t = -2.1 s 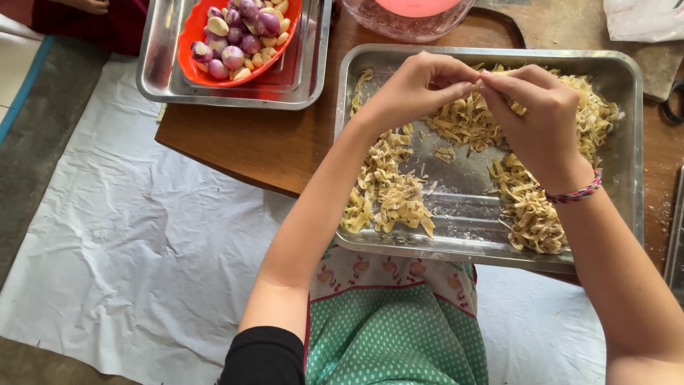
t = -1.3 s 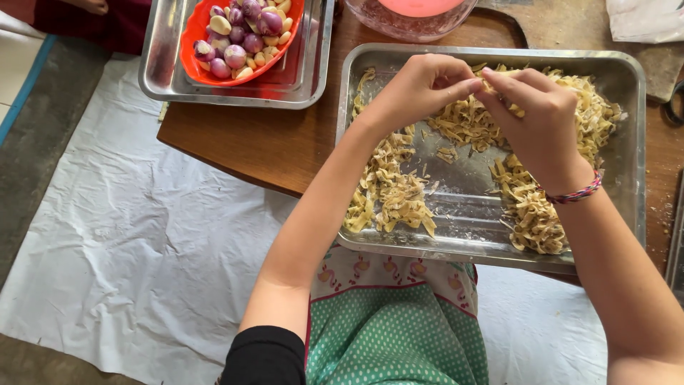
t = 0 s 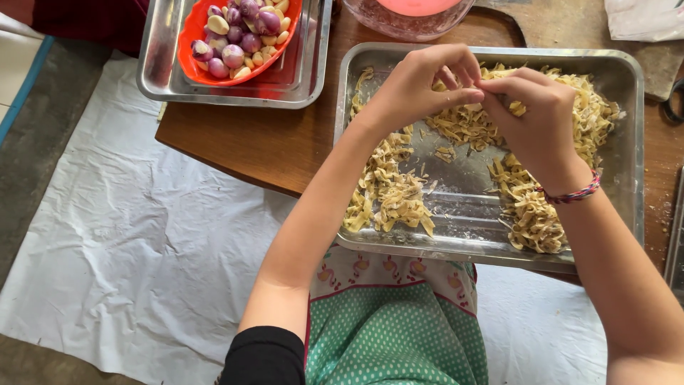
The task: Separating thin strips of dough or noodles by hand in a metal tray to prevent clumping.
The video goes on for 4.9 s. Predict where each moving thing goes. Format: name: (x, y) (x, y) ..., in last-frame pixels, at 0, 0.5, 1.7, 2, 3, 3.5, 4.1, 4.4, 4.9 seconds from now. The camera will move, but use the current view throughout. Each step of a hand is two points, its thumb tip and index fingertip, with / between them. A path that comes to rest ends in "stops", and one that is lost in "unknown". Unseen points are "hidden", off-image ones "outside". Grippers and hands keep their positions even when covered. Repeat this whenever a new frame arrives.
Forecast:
pale yellow noodle clump: (480, 87) (483, 79) (488, 93) (490, 82) (474, 83) (459, 72) (459, 125) (451, 43) (484, 76)
left hand: (486, 99)/(476, 86) (482, 86)/(487, 81) (462, 69)/(464, 74) (489, 95)/(489, 94) (478, 74)/(475, 79) (441, 28)/(443, 34) (407, 7)/(413, 15) (444, 44)/(455, 46) (483, 91)/(476, 89)
right hand: (477, 90)/(478, 88) (479, 83)/(485, 80) (498, 67)/(503, 73) (492, 74)/(498, 78) (478, 88)/(488, 87) (476, 93)/(485, 95) (464, 114)/(464, 110) (490, 83)/(498, 57) (480, 91)/(485, 70)

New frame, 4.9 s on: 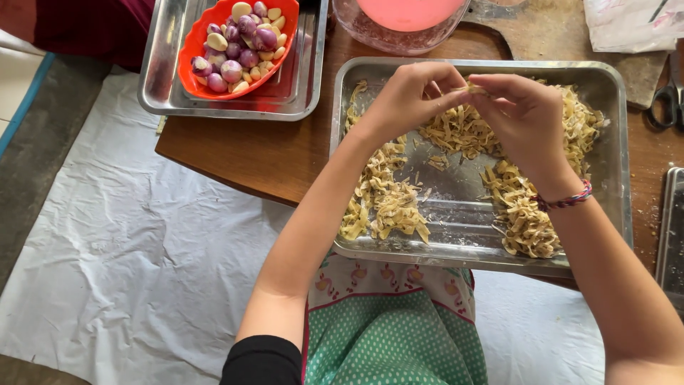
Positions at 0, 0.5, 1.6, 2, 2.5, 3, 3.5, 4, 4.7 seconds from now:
pale yellow noodle clump: (472, 87) (472, 92) (492, 89) hidden hidden hidden hidden hidden hidden
left hand: (471, 100)/(465, 99) (473, 105)/(470, 82) (449, 63)/(448, 34) (451, 72)/(450, 44) (469, 96)/(468, 81) (458, 84)/(459, 69) (447, 115)/(449, 114) (444, 108)/(444, 111) (442, 109)/(441, 113)
right hand: (469, 101)/(473, 81) (462, 107)/(470, 98) (497, 82)/(500, 87) (491, 76)/(492, 67) (456, 114)/(459, 85) (475, 89)/(475, 90) (462, 106)/(459, 108) (402, 202)/(391, 179) (397, 207)/(391, 202)

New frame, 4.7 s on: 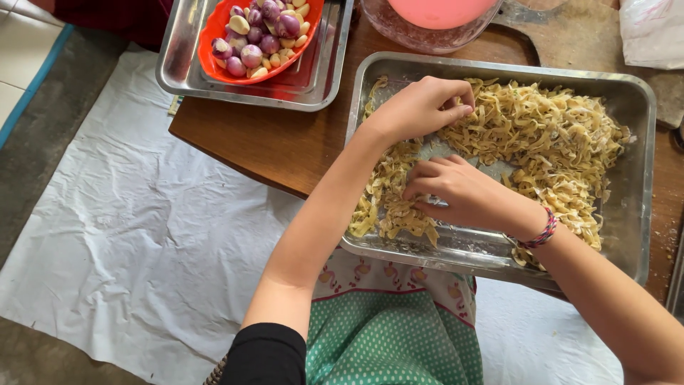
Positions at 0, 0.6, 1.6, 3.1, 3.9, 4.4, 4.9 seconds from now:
pale yellow noodle clump: (415, 200) (419, 184) (500, 94) (500, 101) (499, 97) stops
left hand: (470, 110)/(468, 115) (472, 113)/(470, 116) (501, 114)/(487, 125) (496, 127)/(490, 120) (498, 122)/(489, 119) (497, 119)/(492, 110) (499, 122)/(495, 113)
right hand: (413, 206)/(407, 201) (427, 180)/(418, 175) (504, 90)/(509, 90) (503, 101)/(522, 74) (499, 104)/(515, 87) (500, 102)/(520, 84) (495, 104)/(521, 86)

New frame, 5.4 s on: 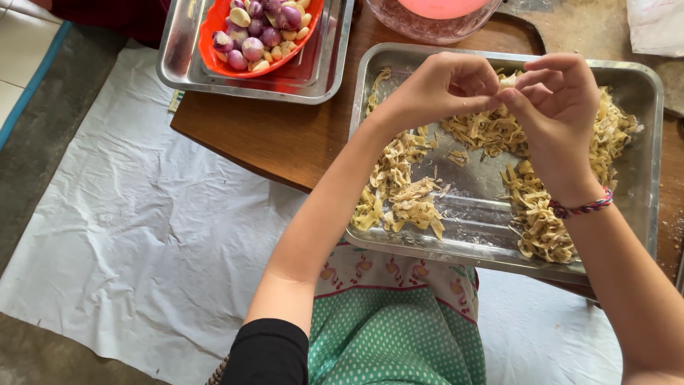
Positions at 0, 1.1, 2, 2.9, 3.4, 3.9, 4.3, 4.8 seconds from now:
pale yellow noodle clump: (507, 82) (521, 88) (492, 91) (491, 96) (492, 82) (494, 84) (489, 74) (471, 93)
left hand: (501, 108)/(499, 101) (492, 118)/(503, 109) (494, 89)/(502, 68) (488, 95)/(511, 53) (500, 90)/(512, 47) (480, 63)/(492, 53) (463, 37)/(473, 32) (483, 62)/(492, 55)
right hand: (500, 90)/(529, 69) (541, 66)/(567, 57) (490, 98)/(492, 90) (494, 96)/(517, 73) (490, 100)/(492, 81) (531, 82)/(529, 80) (537, 84)/(529, 85) (542, 79)/(530, 65)

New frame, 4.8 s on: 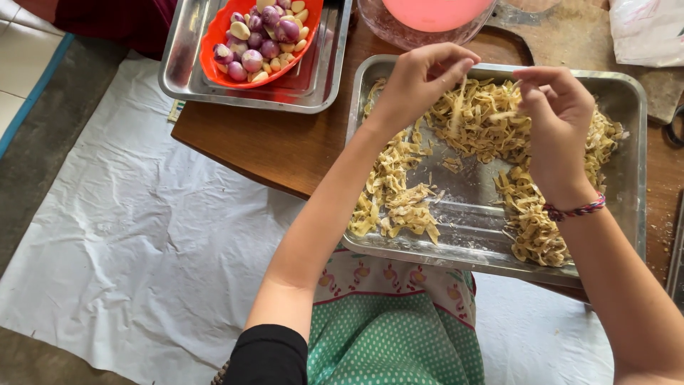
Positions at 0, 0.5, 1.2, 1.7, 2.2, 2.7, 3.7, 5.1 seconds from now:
small yellow noodle piece: hidden hidden (424, 140) (483, 99) hidden hidden hidden hidden
small yellow noodle piece: hidden hidden hidden hidden hidden (409, 168) (480, 101) hidden
left hand: (470, 73)/(478, 66) (469, 83)/(482, 68) (468, 84)/(474, 78) (484, 109)/(481, 106) (475, 90)/(469, 95) (472, 91)/(467, 94) (483, 108)/(483, 108) (469, 92)/(458, 104)
right hand: (526, 88)/(515, 75) (520, 88)/(527, 76) (434, 148)/(423, 142) (483, 100)/(501, 92) (474, 106)/(462, 112) (419, 170)/(409, 168) (483, 105)/(483, 104) (410, 225)/(408, 222)

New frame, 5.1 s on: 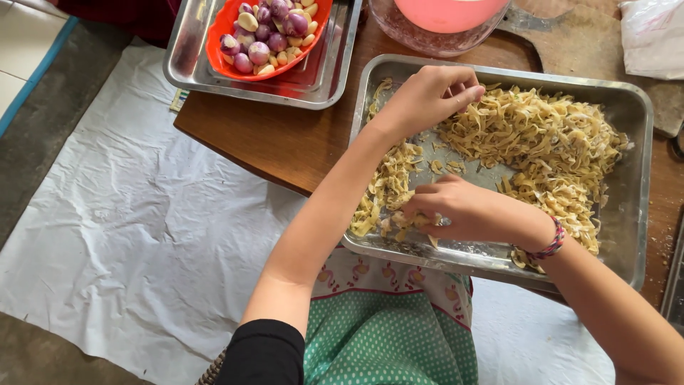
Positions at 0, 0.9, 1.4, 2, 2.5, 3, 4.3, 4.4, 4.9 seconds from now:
pale yellow noodle clump: (411, 218) (501, 96) (507, 98) (493, 96) (492, 99) (501, 99) (504, 96) stops
left hand: (483, 94)/(470, 105) (502, 113)/(494, 105) (501, 107)/(511, 96) (498, 104)/(490, 93) (497, 97)/(493, 87) (494, 110)/(501, 77) (475, 100)/(503, 92) (493, 93)/(498, 90) (505, 108)/(498, 107)
right hand: (415, 226)/(413, 223) (494, 106)/(506, 86) (503, 100)/(518, 83) (486, 103)/(510, 87) (485, 106)/(500, 93) (513, 95)/(516, 86) (512, 92)/(516, 89) (517, 89)/(522, 90) (500, 102)/(507, 94)

